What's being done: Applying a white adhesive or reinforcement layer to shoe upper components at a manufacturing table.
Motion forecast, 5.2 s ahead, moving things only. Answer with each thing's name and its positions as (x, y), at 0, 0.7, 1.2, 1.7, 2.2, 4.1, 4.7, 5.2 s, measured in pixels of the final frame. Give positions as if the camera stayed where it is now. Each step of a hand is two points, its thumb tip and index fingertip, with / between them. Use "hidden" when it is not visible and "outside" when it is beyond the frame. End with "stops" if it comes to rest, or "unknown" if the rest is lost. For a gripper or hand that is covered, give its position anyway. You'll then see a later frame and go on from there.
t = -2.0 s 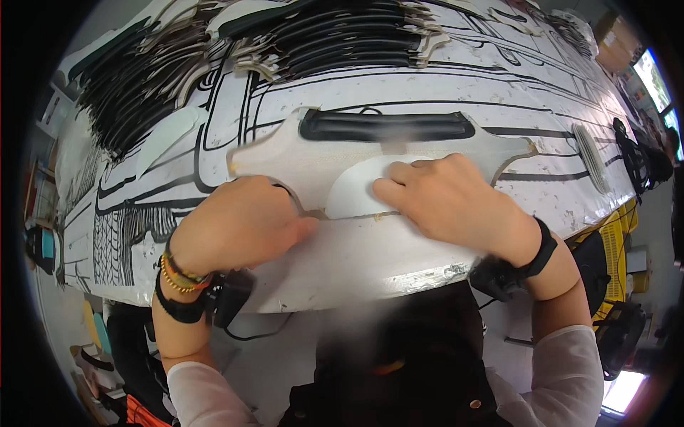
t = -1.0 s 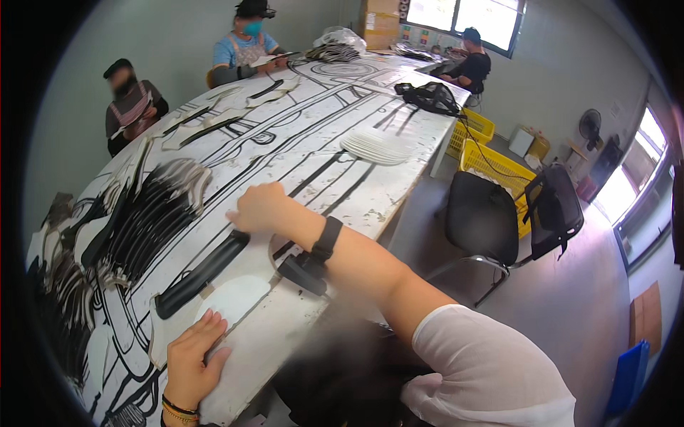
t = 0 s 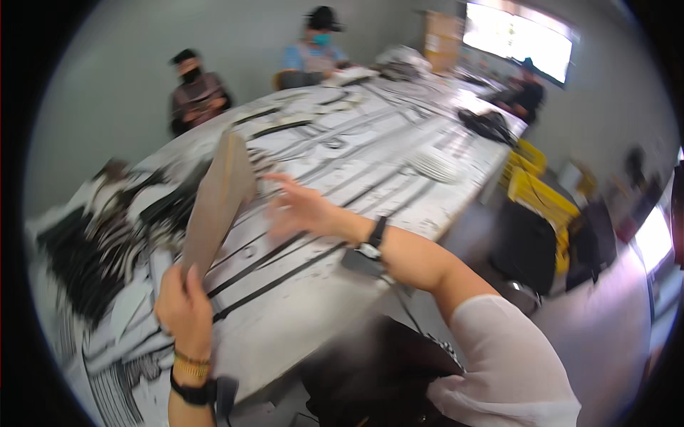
grey shoe upper with black padded collar and white reinforcement: (219, 203) (166, 164) (155, 181) (268, 237) (260, 214) (247, 257) (251, 247) (248, 248)
left hand: (191, 270)/(184, 264) (191, 242)/(182, 230) (246, 292)/(225, 241) (279, 327)/(264, 267) (213, 276)/(165, 256) (214, 282)/(200, 271) (253, 310)/(233, 308) (261, 355)/(241, 305)
right hand: (283, 183)/(266, 178) (163, 257)/(156, 201) (193, 244)/(180, 179) (267, 215)/(252, 217) (279, 159)/(250, 185) (252, 206)/(241, 226) (260, 200)/(245, 213) (278, 224)/(255, 209)

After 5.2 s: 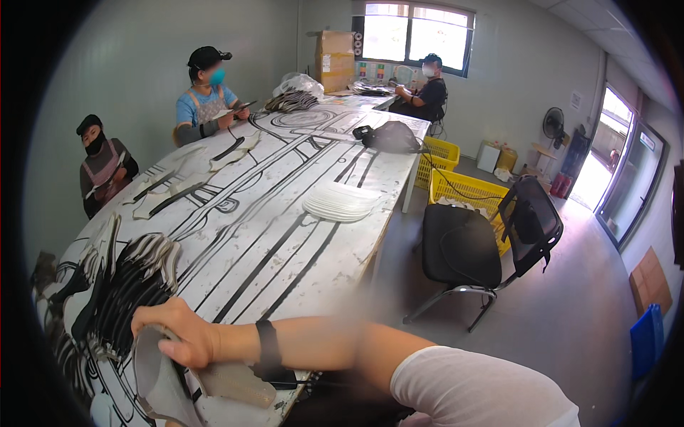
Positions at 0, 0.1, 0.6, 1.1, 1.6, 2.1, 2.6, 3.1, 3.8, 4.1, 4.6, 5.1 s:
grey shoe upper with black padded collar and white reinforcement: (160, 368) (160, 371) (247, 408) (177, 406) (183, 415) (175, 398) (161, 369) (164, 360) (157, 365) (164, 368) (181, 407) (173, 396)
left hand: outside/(186, 414) outside/(181, 413) (161, 416)/(158, 407) (170, 417)/(159, 407) (171, 419)/(159, 414) (180, 423)/(156, 408) outside/(150, 410) (186, 424)/(170, 417) (166, 425)/outside outside/(171, 424) outside/(151, 418) (167, 419)/(165, 418)
right hand: (166, 351)/(145, 333) (174, 368)/(146, 342) outside/(165, 408) (169, 401)/(162, 398) (160, 391)/(168, 409) (160, 366)/(161, 375) (161, 310)/(156, 351) (157, 311)/(153, 352) (150, 305)/(147, 357) (153, 315)/(160, 359) (178, 397)/(167, 398) (152, 374)/(161, 392)

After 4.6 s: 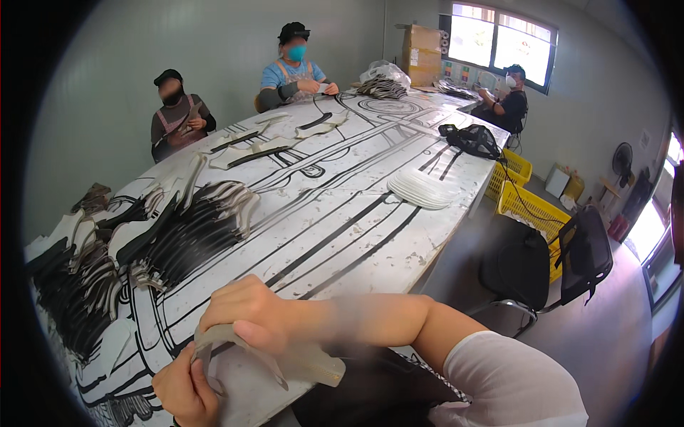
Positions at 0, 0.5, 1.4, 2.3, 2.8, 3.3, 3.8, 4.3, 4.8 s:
grey shoe upper with black padded collar and white reinforcement: (227, 344) (220, 332) (218, 317) (232, 341) (229, 350) (239, 354) (255, 347) (265, 350) (269, 345)
left hand: (193, 363)/(184, 349) (202, 354)/(200, 353) (190, 326)/(185, 338) (185, 342)/(174, 324) (196, 344)/(195, 320) (205, 345)/(208, 340) (196, 333)/(209, 329) (209, 337)/(214, 350) (189, 324)/(210, 335)
right hand: (236, 330)/(215, 331) (210, 304)/(207, 326) (198, 291)/(190, 307) (256, 293)/(221, 267) (249, 366)/(220, 320) (264, 367)/(238, 325) (270, 344)/(252, 319) (280, 346)/(262, 322) (285, 339)/(269, 314)

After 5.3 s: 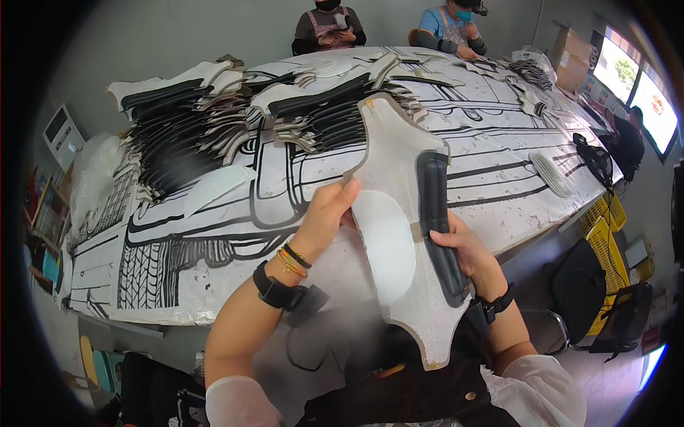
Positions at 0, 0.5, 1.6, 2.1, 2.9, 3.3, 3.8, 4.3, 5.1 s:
grey shoe upper with black padded collar and white reinforcement: (413, 233) (410, 236) (393, 237) (402, 229) (431, 240) (434, 254) (443, 255) (420, 237) (425, 256)
left hand: (352, 184)/(364, 199) (383, 208)/(372, 216) (410, 200)/(399, 188) (420, 189)/(400, 178) (380, 233)/(375, 235) (389, 236)/(373, 242) (395, 229)/(388, 235) (385, 213)/(358, 219) (394, 225)/(390, 223)
right hand: (428, 233)/(416, 214) (427, 240)/(414, 218) (449, 217)/(446, 206) (446, 225)/(447, 194) (474, 213)/(458, 224) (461, 220)/(448, 231) (463, 223)/(450, 233) (432, 242)/(425, 240) (447, 235)/(433, 246)

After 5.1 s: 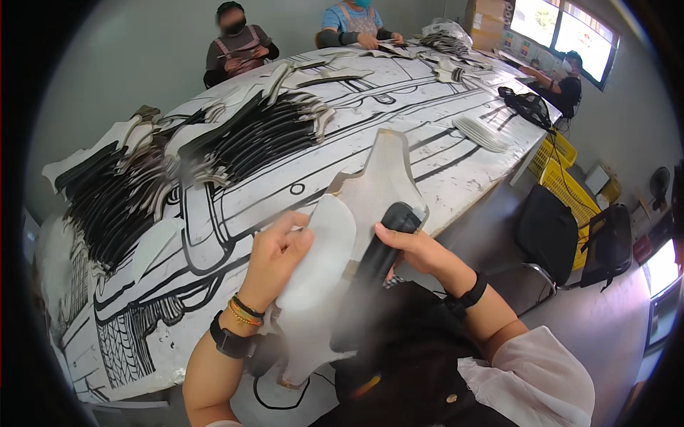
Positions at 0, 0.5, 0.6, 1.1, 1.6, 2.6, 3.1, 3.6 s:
grey shoe upper with black padded collar and white reinforcement: (345, 262) (345, 256) (343, 253) (345, 262) (345, 180) (213, 126) (205, 127) (205, 127)
grey shoe upper with black padded collar: hidden hidden hidden hidden (335, 105) (335, 105) (363, 120) (365, 38)
left hand: (312, 237)/(310, 235) (340, 264)/(307, 236) (339, 259)/(305, 237) (337, 248)/(301, 243) (248, 198)/(254, 203) (233, 195)/(233, 189) (245, 210)/(248, 209) (254, 201)/(256, 198)
right hand: (372, 229)/(364, 244) (357, 252)/(350, 236) (346, 266)/(341, 245) (343, 289)/(334, 256) (366, 182)/(345, 212) (245, 99)/(242, 103) (391, 123)/(397, 116) (405, 54)/(393, 45)

